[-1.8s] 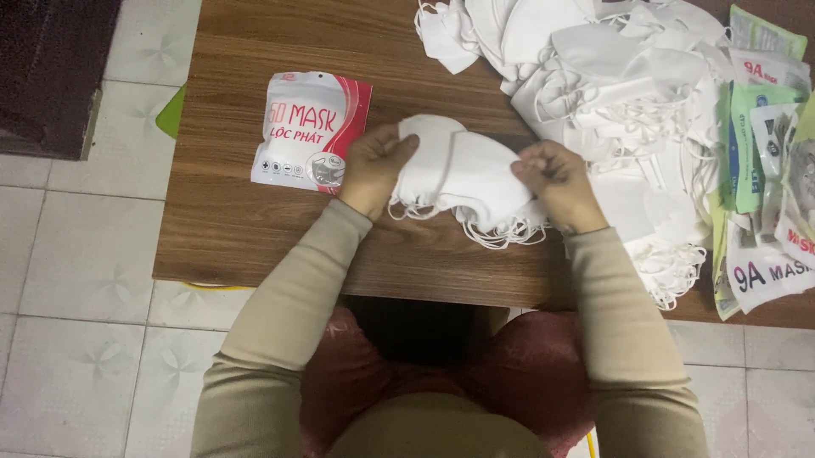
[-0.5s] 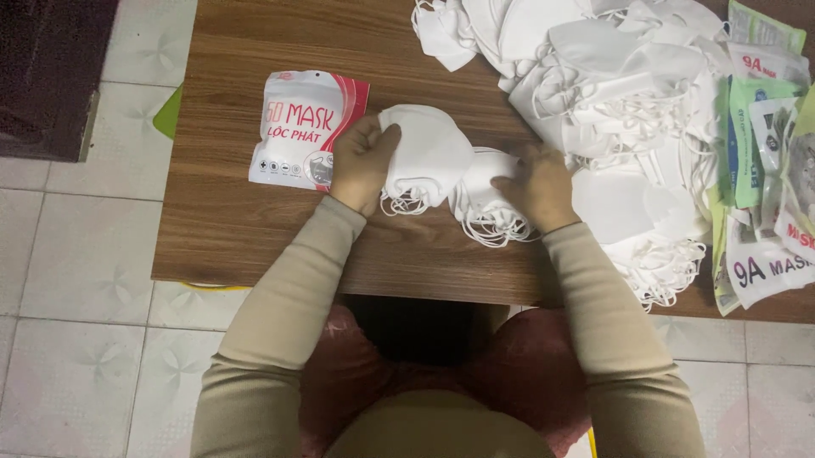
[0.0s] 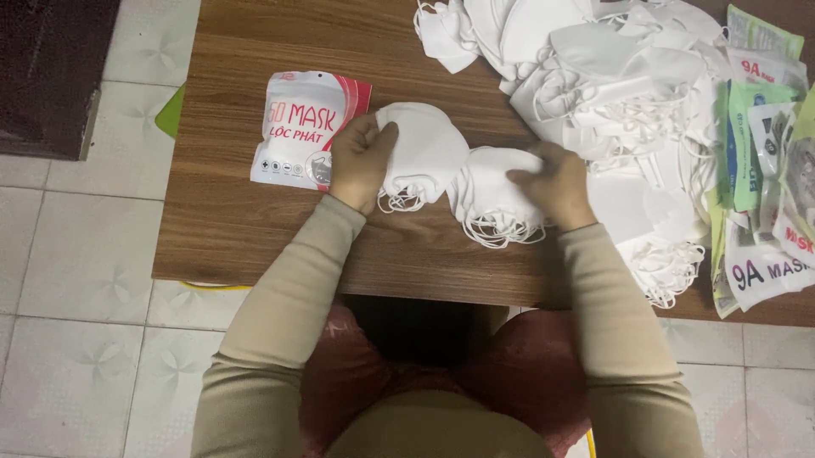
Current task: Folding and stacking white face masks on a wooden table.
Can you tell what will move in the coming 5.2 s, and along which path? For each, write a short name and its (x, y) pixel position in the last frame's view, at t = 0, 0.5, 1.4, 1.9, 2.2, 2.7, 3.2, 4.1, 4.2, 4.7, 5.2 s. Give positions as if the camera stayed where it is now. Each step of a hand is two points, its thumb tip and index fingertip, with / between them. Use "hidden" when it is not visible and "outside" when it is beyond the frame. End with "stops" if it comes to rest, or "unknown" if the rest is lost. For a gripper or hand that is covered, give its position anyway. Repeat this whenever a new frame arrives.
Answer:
stack of white face masks: (420, 149) (430, 161) (432, 162) (467, 180) (468, 180) (466, 177) (463, 187) (433, 149) (429, 150) (428, 153) (486, 184)
left hand: (391, 125)/(392, 117) (414, 139)/(415, 133) (419, 137)/(421, 137) (438, 153)/(435, 148) (448, 167)/(442, 154) (440, 155)/(436, 147) (448, 166)/(445, 155) (408, 145)/(416, 120) (403, 144)/(408, 120) (418, 140)/(417, 127) (464, 159)/(472, 172)
right hand: (507, 178)/(526, 156) (520, 166)/(522, 145) (527, 150)/(535, 140) (497, 172)/(504, 163) (492, 175)/(500, 165) (501, 178)/(510, 169) (472, 175)/(491, 152) (496, 185)/(519, 157) (495, 186)/(516, 169) (553, 155)/(557, 148) (510, 168)/(516, 155)

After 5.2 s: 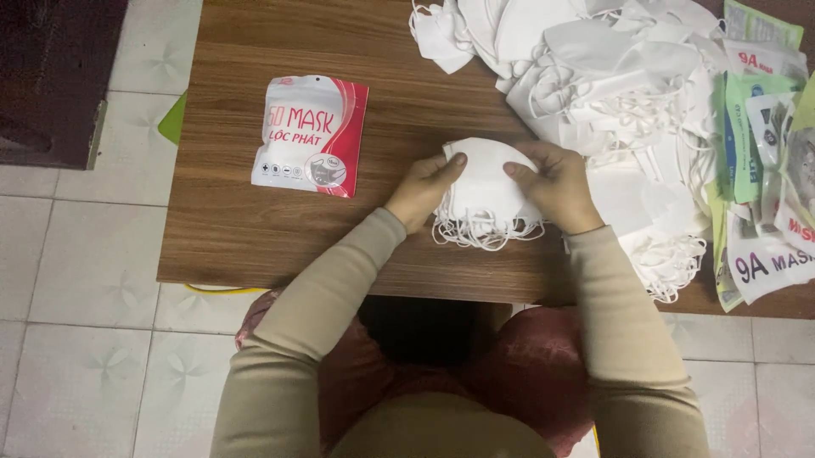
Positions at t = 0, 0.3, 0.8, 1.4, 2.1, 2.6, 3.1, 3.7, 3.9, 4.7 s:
stack of white face masks: (484, 182) (488, 181) (487, 176) (434, 139) (404, 128) (454, 158) (451, 165) (476, 165) (476, 159) (409, 124)
left hand: (461, 158)/(470, 171) (455, 155)/(463, 156) (454, 157)/(463, 172) (404, 115)/(412, 111) (377, 110)/(384, 109) (423, 140)/(432, 140) (432, 148)/(438, 146) (431, 148)/(440, 149) (435, 145)/(445, 146) (367, 107)/(376, 105)
right hand: (507, 166)/(514, 153) (535, 148)/(533, 142) (520, 157)/(517, 156) (487, 169)/(508, 154) (539, 149)/(535, 140) (541, 138)/(540, 134) (530, 138)/(527, 133) (531, 146)/(526, 143) (524, 146)/(520, 143) (490, 186)/(505, 164)

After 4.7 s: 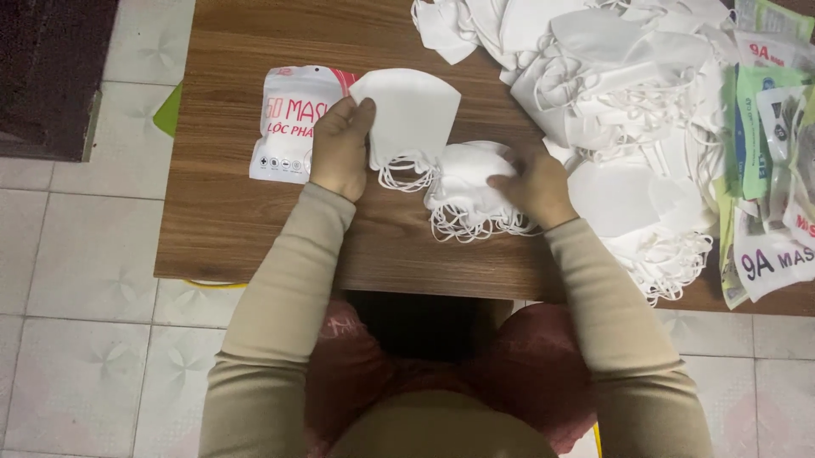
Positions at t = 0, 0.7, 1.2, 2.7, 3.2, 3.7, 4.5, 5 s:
stack of white face masks: (407, 118) (439, 151) (454, 154) (411, 122) (419, 141) (458, 169) (408, 123) (403, 120)
left hand: (365, 101)/(374, 99) (427, 133)/(429, 131) (430, 132)/(433, 127) (374, 100)/(379, 98) (405, 124)/(406, 118) (440, 148)/(440, 139) (371, 106)/(374, 99) (366, 103)/(370, 94)
right hand: (490, 181)/(506, 159) (518, 150)/(522, 148) (494, 148)/(496, 153) (501, 183)/(503, 165) (522, 158)/(529, 154) (494, 166)/(502, 160) (498, 183)/(505, 164) (507, 167)/(517, 158)

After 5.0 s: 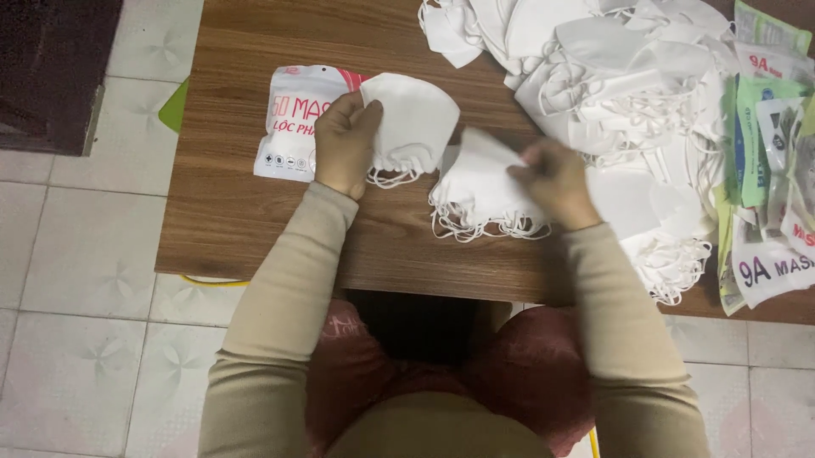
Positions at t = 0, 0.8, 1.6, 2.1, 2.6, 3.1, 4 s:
stack of white face masks: (410, 122) (462, 177) (411, 125) (438, 152) (463, 176) (462, 178) (412, 129)
left hand: (374, 104)/(379, 95) (447, 155)/(448, 144) (372, 105)/(373, 96) (412, 131)/(414, 116) (441, 149)/(444, 138) (445, 141)/(451, 137) (385, 119)/(392, 102)
right hand: (511, 171)/(522, 162) (492, 176)/(502, 170) (505, 185)/(513, 174) (535, 163)/(533, 157) (489, 171)/(496, 166) (483, 172)/(491, 166) (514, 177)/(519, 165)

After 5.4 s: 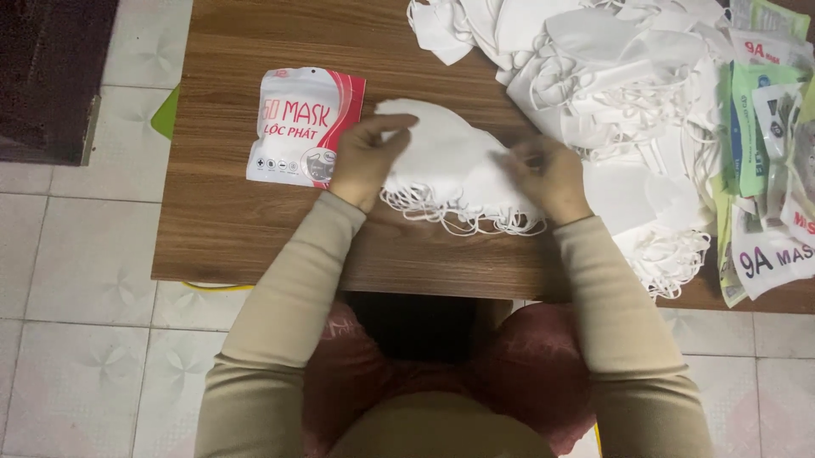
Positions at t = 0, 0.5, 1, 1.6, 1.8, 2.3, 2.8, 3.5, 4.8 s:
stack of white face masks: (427, 150) (408, 135) (427, 160) (459, 185) (432, 146) (400, 125) (424, 153) (442, 171) (463, 177)
left hand: (408, 137)/(411, 119) (382, 120)/(383, 101) (431, 149)/(433, 136) (452, 180)/(458, 160) (412, 137)/(416, 115) (369, 113)/(369, 93) (414, 134)/(414, 122) (439, 156)/(443, 148) (456, 176)/(456, 147)
right hand: (506, 160)/(516, 153) (513, 154)/(520, 145) (508, 160)/(514, 156) (486, 167)/(491, 163) (512, 140)/(514, 141) (496, 174)/(505, 163) (564, 151)/(560, 143) (514, 160)/(510, 154) (493, 163)/(495, 161)

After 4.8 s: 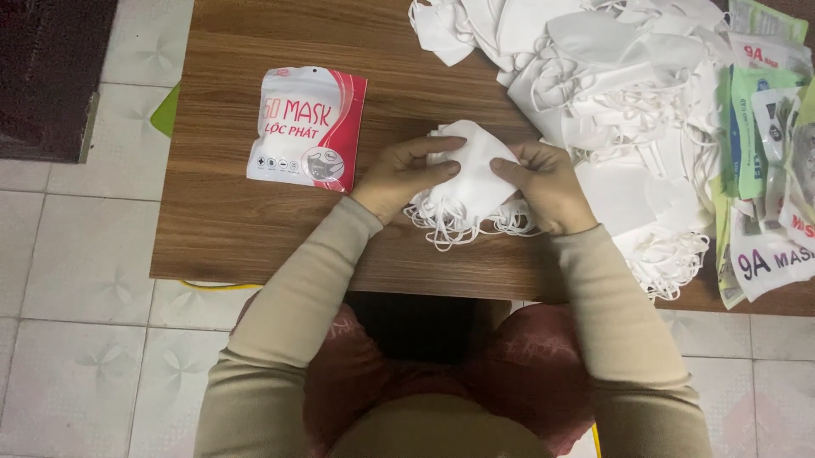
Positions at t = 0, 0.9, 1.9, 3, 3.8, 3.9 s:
stack of white face masks: (463, 176) (410, 139) (468, 168) (423, 135) (441, 159) (439, 155)
small pile of white face masks: (509, 211) (510, 173) hidden (509, 193) stops
white face mask: hidden hidden hidden (487, 175) (530, 118) (524, 116)
left hand: (456, 174)/(456, 145) (386, 118)/(385, 103) (438, 142)/(444, 152) (388, 104)/(391, 113) (426, 132)/(410, 155) (430, 132)/(429, 126)
right hand: (493, 161)/(495, 159) (525, 154)/(533, 139) (502, 150)/(505, 141) (476, 159)/(502, 142) (574, 115)/(579, 108) (565, 118)/(567, 110)

